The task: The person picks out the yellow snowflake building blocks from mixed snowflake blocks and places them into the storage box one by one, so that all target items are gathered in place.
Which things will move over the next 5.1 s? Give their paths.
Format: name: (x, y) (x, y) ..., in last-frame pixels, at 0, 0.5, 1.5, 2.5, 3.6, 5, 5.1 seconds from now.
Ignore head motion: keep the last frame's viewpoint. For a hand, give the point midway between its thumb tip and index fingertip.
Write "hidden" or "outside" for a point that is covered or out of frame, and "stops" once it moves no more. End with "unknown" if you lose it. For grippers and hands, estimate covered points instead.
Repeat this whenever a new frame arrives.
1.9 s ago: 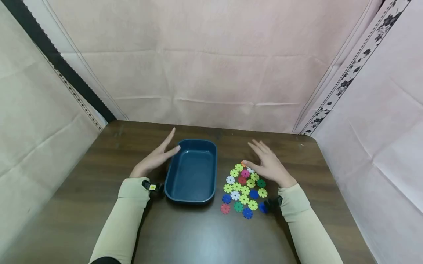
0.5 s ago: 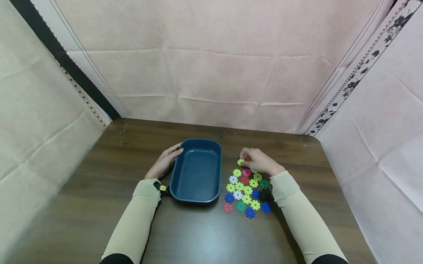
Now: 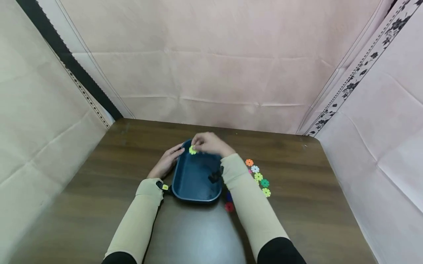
yellow snowflake block: (193, 150) (190, 161) stops
yellow snowflake block: (258, 177) (258, 177) (258, 176) (261, 173) (209, 161) (204, 159) (204, 159)
right hand: (192, 147) (190, 154) (260, 173) (261, 171) (207, 158) (217, 149) (222, 153)

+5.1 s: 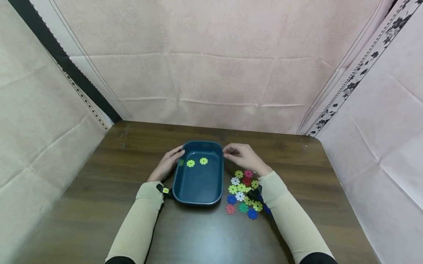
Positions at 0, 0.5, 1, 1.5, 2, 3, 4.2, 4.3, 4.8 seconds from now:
yellow snowflake block: (239, 175) (239, 175) (238, 173) (240, 170) (241, 168) (240, 166) (212, 162) stops
right hand: (222, 155) (237, 171) (237, 174) (238, 171) (238, 168) (240, 164) (208, 161) (208, 160) (208, 153)

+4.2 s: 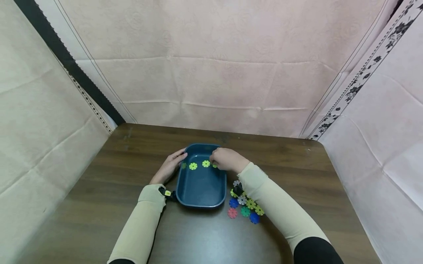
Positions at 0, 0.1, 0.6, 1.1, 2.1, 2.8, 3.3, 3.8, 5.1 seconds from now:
yellow snowflake block: (234, 193) (234, 193) (234, 193) (234, 193) (234, 193) (234, 192) (234, 192) (235, 193) (236, 179)
right hand: (210, 164) (211, 163) (211, 156) (232, 157) (235, 193) (233, 193) (233, 193) (234, 193) (237, 176)

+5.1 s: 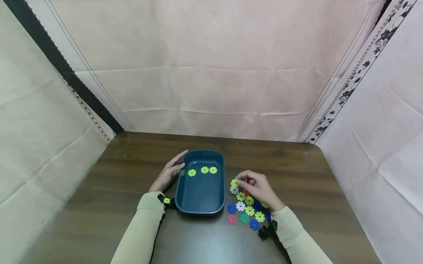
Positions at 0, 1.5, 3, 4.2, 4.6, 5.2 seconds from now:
yellow snowflake block: (235, 183) (191, 178) stops
right hand: (235, 181) (190, 173) (260, 182) (264, 202) (264, 202) (268, 199)

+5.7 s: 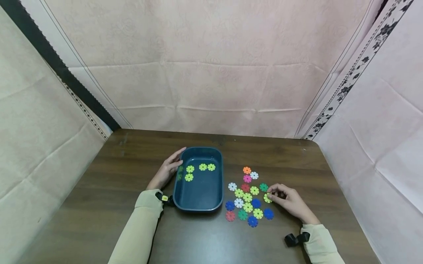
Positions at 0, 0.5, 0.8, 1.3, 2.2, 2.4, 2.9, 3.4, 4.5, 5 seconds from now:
yellow snowflake block: (268, 198) (268, 197) (268, 193) (249, 178) (203, 176) stops
right hand: (267, 195) (267, 194) (267, 190) (248, 176) (200, 173) (200, 173) (200, 168) (215, 165) (241, 194) (239, 195)

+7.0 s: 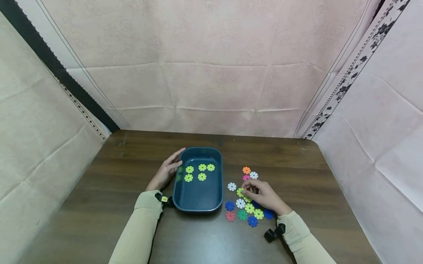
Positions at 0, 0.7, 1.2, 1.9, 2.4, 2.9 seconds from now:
yellow snowflake block: (241, 192) (244, 186) (242, 185) (232, 178) (216, 175) (209, 179)
right hand: (241, 191) (244, 186) (244, 184) (233, 177) (215, 174) (205, 178)

